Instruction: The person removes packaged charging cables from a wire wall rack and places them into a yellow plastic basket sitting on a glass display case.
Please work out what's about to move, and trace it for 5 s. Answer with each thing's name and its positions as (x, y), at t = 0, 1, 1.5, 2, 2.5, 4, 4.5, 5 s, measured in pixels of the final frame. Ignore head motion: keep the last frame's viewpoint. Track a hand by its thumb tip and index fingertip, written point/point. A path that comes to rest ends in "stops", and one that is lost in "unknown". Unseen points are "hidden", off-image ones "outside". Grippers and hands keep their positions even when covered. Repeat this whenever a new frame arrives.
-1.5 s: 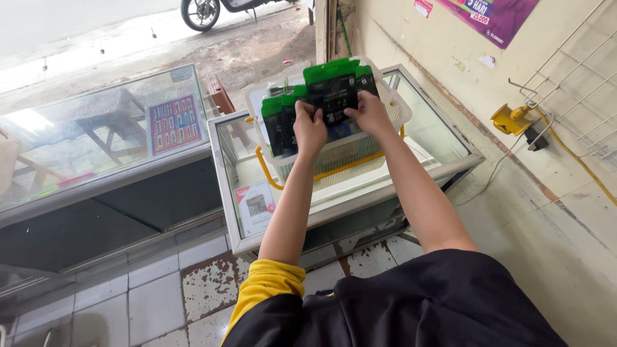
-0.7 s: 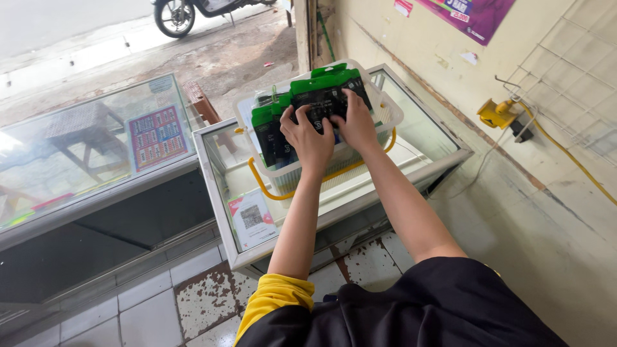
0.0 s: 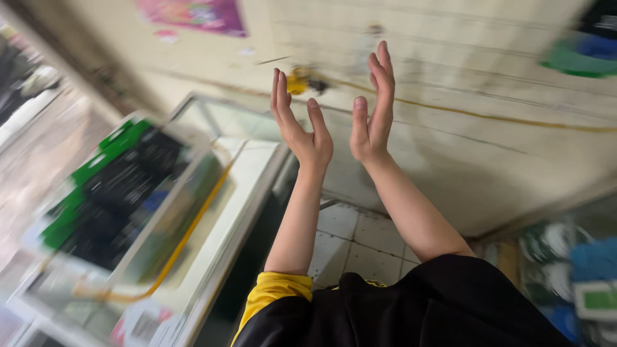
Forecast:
green and black charging cable packs: (590, 39) (590, 39) (610, 15) outside outside (129, 172) (102, 205) (102, 213)
left hand: (310, 101)/(281, 75) outside outside/(611, 25) outside outside (110, 209)/(100, 211) (101, 232)/(91, 234) (115, 232)/(62, 227)
right hand: (361, 98)/(374, 61) outside outside outside outside (154, 164)/(156, 157) (136, 192)/(140, 185) (149, 204)/(153, 193)

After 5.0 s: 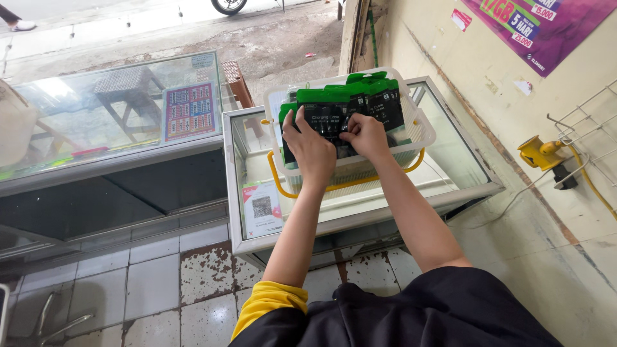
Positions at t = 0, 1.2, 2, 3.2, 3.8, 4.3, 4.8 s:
left hand: (317, 140)/(300, 109) outside outside unknown
right hand: (341, 137)/(351, 132) outside unknown

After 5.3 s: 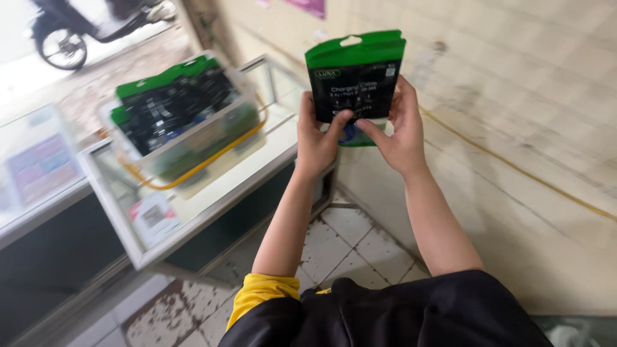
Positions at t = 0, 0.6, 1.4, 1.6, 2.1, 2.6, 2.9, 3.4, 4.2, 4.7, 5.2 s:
green and black charging cable packs: (356, 89) (213, 65) (206, 77) stops
green and black charging cable packs: outside outside outside outside outside outside outside outside outside outside (577, 98)
left hand: (350, 112)/(331, 102) (206, 85)/(184, 73) (211, 99)/(183, 82) (213, 97)/(198, 86) (327, 105)/(327, 98) (583, 199)/(602, 190) outside outside outside outside (497, 118)/(492, 112)
right hand: (359, 121)/(392, 75) (240, 81)/(237, 66) (232, 90)/(228, 74) (237, 89)/(233, 82) (337, 132)/(342, 110) (615, 231)/outside outside outside outside outside (569, 135)/(612, 110)

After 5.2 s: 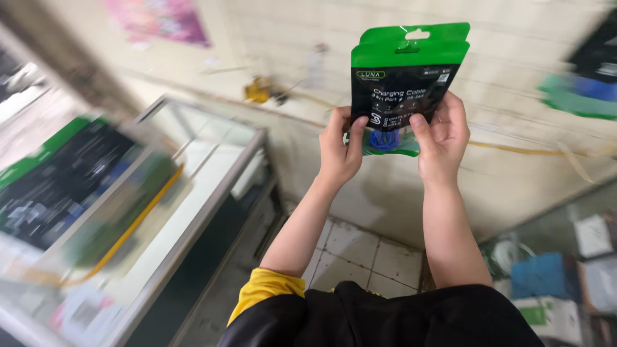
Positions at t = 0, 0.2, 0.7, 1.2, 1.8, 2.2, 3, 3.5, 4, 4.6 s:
green and black charging cable packs: (403, 89) (289, 97) (106, 125) (92, 146) (102, 148) (104, 136) stops
green and black charging cable packs: (593, 67) (593, 67) (593, 67) (593, 67) (593, 67) (593, 67) (593, 67) (593, 67) outside outside
left hand: (362, 117)/(357, 114) (262, 127)/(257, 125) (87, 159)/(78, 160) (86, 168)/(75, 169) (100, 163)/(88, 171) (107, 141)/(110, 147) (409, 118)/(412, 115) (583, 92)/(590, 67) outside/(616, 31) outside
right hand: (414, 115)/(433, 88) (305, 115)/(314, 90) (134, 131)/(129, 110) (121, 145)/(111, 127) (128, 141)/(118, 128) (174, 153)/(162, 139) (446, 132)/(458, 116) outside outside outside

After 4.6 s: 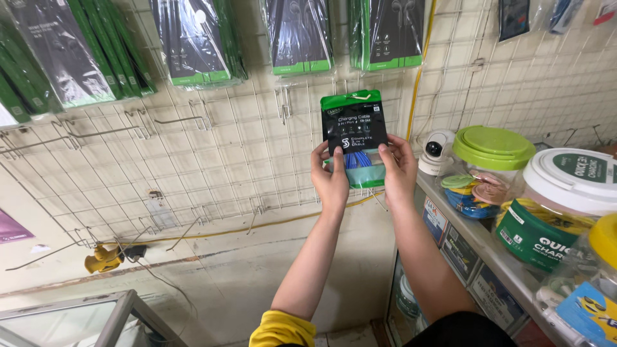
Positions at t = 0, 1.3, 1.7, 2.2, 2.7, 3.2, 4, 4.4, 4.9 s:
green and black charging cable packs: (356, 138) (185, 215) outside outside outside outside outside stops
left hand: (339, 150)/(330, 143) (179, 242)/(169, 241) outside outside outside outside (181, 256)/(170, 240) (304, 197)/(298, 180) (338, 149)/(317, 137)
right hand: (381, 147)/(386, 136) (216, 223)/(223, 210) (8, 331)/(14, 313) outside outside outside (219, 246)/(221, 229) (344, 187)/(352, 171) (369, 148)/(382, 130)

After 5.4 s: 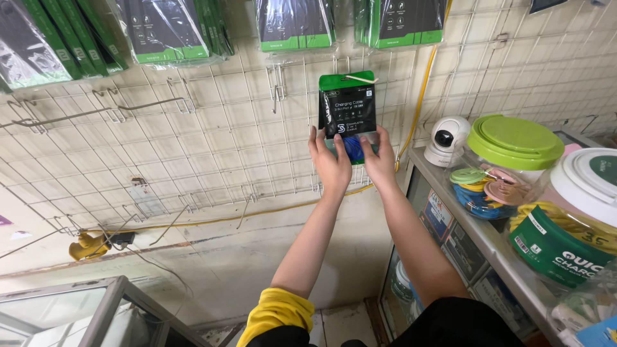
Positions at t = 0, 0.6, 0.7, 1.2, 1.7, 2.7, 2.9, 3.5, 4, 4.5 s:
green and black charging cable packs: (348, 116) (376, 131) (380, 133) (373, 143) (156, 220) outside outside outside outside outside
left hand: (337, 136)/(324, 128) (352, 141)/(341, 138) (354, 144)/(341, 138) (351, 165)/(339, 159) (164, 247)/(151, 244) outside outside outside outside (95, 282)/(78, 270)
right hand: (363, 138)/(372, 126) (391, 153)/(401, 134) (394, 155)/(406, 134) (382, 171)/(400, 146) (199, 234)/(208, 209) outside outside outside outside (143, 278)/(147, 254)

